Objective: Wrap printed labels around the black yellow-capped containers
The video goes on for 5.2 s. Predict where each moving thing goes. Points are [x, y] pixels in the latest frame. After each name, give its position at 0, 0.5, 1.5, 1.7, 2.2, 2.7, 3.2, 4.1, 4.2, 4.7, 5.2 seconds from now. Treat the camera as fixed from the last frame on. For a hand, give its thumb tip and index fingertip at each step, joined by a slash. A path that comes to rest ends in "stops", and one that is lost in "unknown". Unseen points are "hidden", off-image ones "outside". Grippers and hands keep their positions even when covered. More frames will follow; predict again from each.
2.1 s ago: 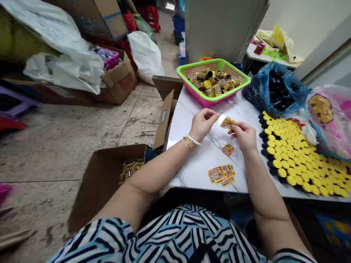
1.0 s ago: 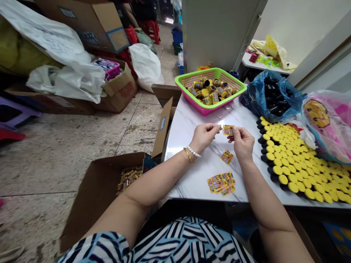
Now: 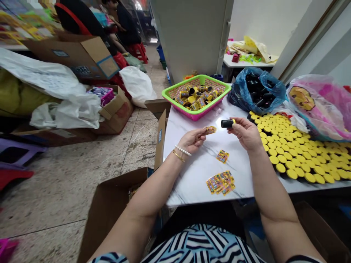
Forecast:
black yellow-capped container: [228, 123] [216, 129] [213, 132] [210, 133] [207, 131] [209, 134] [209, 135] [208, 133] [209, 135] [209, 134] [211, 132]
left hand: [207, 130]/[210, 129] [208, 127]/[208, 128] [214, 136]/[214, 128] [209, 132]/[210, 124] [209, 135]/[209, 130] [209, 132]/[210, 126] [210, 133]/[212, 135] [207, 124]/[208, 132] [208, 128]/[209, 135] [210, 127]/[210, 137] [210, 126]/[212, 135]
right hand: [231, 124]/[230, 119] [220, 131]/[221, 124] [216, 138]/[216, 128] [213, 138]/[214, 129] [212, 139]/[214, 131] [209, 139]/[213, 131] [214, 139]/[216, 136] [212, 138]/[213, 128] [211, 139]/[211, 130] [211, 138]/[211, 133] [212, 137]/[214, 133]

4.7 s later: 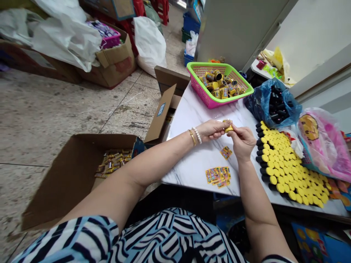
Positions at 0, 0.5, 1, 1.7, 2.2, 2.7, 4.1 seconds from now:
yellow printed sleeve label: [227, 125] [230, 124] [227, 124] [231, 82] hidden hidden hidden
black yellow-capped container: [228, 126] [231, 126] [228, 125] [232, 81] hidden hidden hidden
yellow printed sleeve label: [226, 153] [226, 153] [226, 153] [226, 153] [229, 155] [229, 154] [227, 130]
left hand: [233, 120]/[227, 130] [232, 120]/[230, 129] [234, 126]/[229, 130] [236, 83]/[221, 88] [233, 154]/[236, 150] [230, 154]/[233, 148] [228, 126]/[220, 121]
right hand: [228, 131]/[230, 126] [231, 131]/[233, 127] [226, 132]/[231, 122] [227, 131]/[227, 126] [266, 135]/[263, 137] [246, 136]/[246, 132] [230, 129]/[230, 131]

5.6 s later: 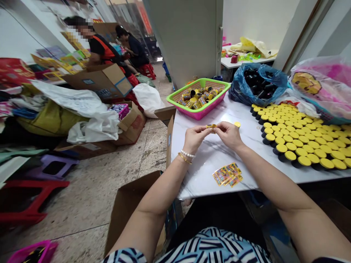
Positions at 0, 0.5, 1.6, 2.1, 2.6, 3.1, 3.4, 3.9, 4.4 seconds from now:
yellow printed sleeve label: [212, 127] [208, 128] [205, 128] [204, 126] [204, 129] [205, 129] [204, 128] [209, 133] [206, 132]
black yellow-capped container: [237, 126] [234, 127] [211, 126] [212, 125] [208, 129] [207, 129] [206, 129] [210, 133] [207, 133]
left hand: [214, 129]/[212, 128] [206, 124]/[207, 126] [204, 121]/[203, 126] [208, 129]/[210, 124] [208, 129]/[208, 125] [208, 129]/[208, 126] [209, 129]/[209, 126] [207, 125]/[209, 130] [208, 124]/[209, 131]
right hand: [213, 128]/[213, 131] [235, 125]/[235, 122] [213, 128]/[216, 123] [214, 129]/[216, 120] [214, 131]/[209, 124] [212, 132]/[210, 125] [210, 132]/[211, 124] [209, 136]/[208, 126] [211, 133]/[211, 129]

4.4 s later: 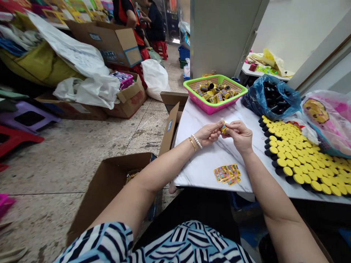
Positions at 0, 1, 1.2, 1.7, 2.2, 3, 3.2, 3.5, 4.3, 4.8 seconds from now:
yellow printed sleeve label: hidden hidden hidden hidden hidden hidden hidden hidden [234, 170] [236, 147]
left hand: [224, 121]/[223, 128] [225, 124]/[221, 128] [231, 137]/[227, 137] [232, 163]/[231, 162] [229, 176]/[229, 168] [227, 178]/[234, 170] [226, 180]/[233, 170] [224, 179]/[230, 168] [231, 167]/[228, 163] [230, 146]/[233, 143]
right hand: [226, 130]/[227, 127] [248, 89]/[250, 93] [266, 113]/[276, 119] [272, 115]/[270, 128] [243, 175]/[242, 173] [247, 191]/[246, 186] [246, 191]/[246, 187] [249, 192]/[248, 187] [247, 184]/[245, 176] [246, 183]/[245, 175]

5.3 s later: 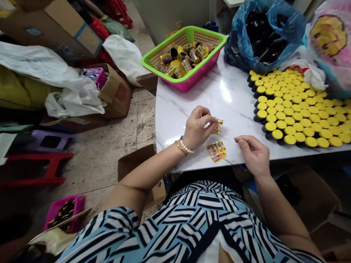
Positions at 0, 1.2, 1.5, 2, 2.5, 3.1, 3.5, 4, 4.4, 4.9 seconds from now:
yellow printed sleeve label: [218, 122] [217, 118] [217, 117] [220, 124] [219, 125] [217, 124] [217, 120] [216, 122] [206, 105] [194, 104]
black yellow-capped container: hidden hidden hidden hidden [268, 128] [229, 124] [229, 121] [224, 124] [215, 108] [200, 104]
left hand: [216, 121]/[216, 122] [216, 121]/[214, 119] [214, 119]/[213, 117] [218, 124]/[216, 122] [218, 122]/[217, 124] [217, 120]/[217, 122] [215, 117]/[216, 119] [215, 116]/[216, 121] [203, 109]/[207, 91] [197, 104]/[201, 102]
right hand: [238, 140]/[234, 140] [216, 123]/[218, 129] [218, 124]/[219, 128] [216, 128]/[217, 133] [264, 127]/[273, 124] [232, 126]/[234, 117] [233, 123]/[235, 117] [223, 126]/[230, 121] [214, 113]/[221, 101] [202, 112]/[203, 100]

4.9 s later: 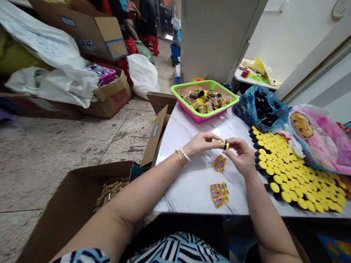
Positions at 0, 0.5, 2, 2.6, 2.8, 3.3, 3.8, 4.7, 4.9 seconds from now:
yellow printed sleeve label: [219, 143] [218, 145] [217, 145] [214, 142] [218, 144] [218, 145] [207, 134] hidden hidden
black yellow-capped container: [224, 145] [221, 147] [217, 144] [215, 142] [219, 145] [218, 145] [207, 135] hidden hidden
left hand: [225, 146]/[224, 143] [225, 148]/[224, 142] [217, 142]/[218, 139] [214, 136]/[215, 138] [216, 136]/[216, 138] [218, 138]/[221, 137] [209, 125]/[207, 131] [224, 164]/[222, 163] [221, 159]/[221, 158]
right hand: [223, 153]/[228, 143] [221, 152]/[225, 146] [221, 147]/[221, 142] [216, 150]/[218, 139] [220, 150]/[222, 142] [219, 148]/[221, 141] [203, 139]/[201, 130] [283, 186]/[283, 183] [271, 192]/[275, 186]

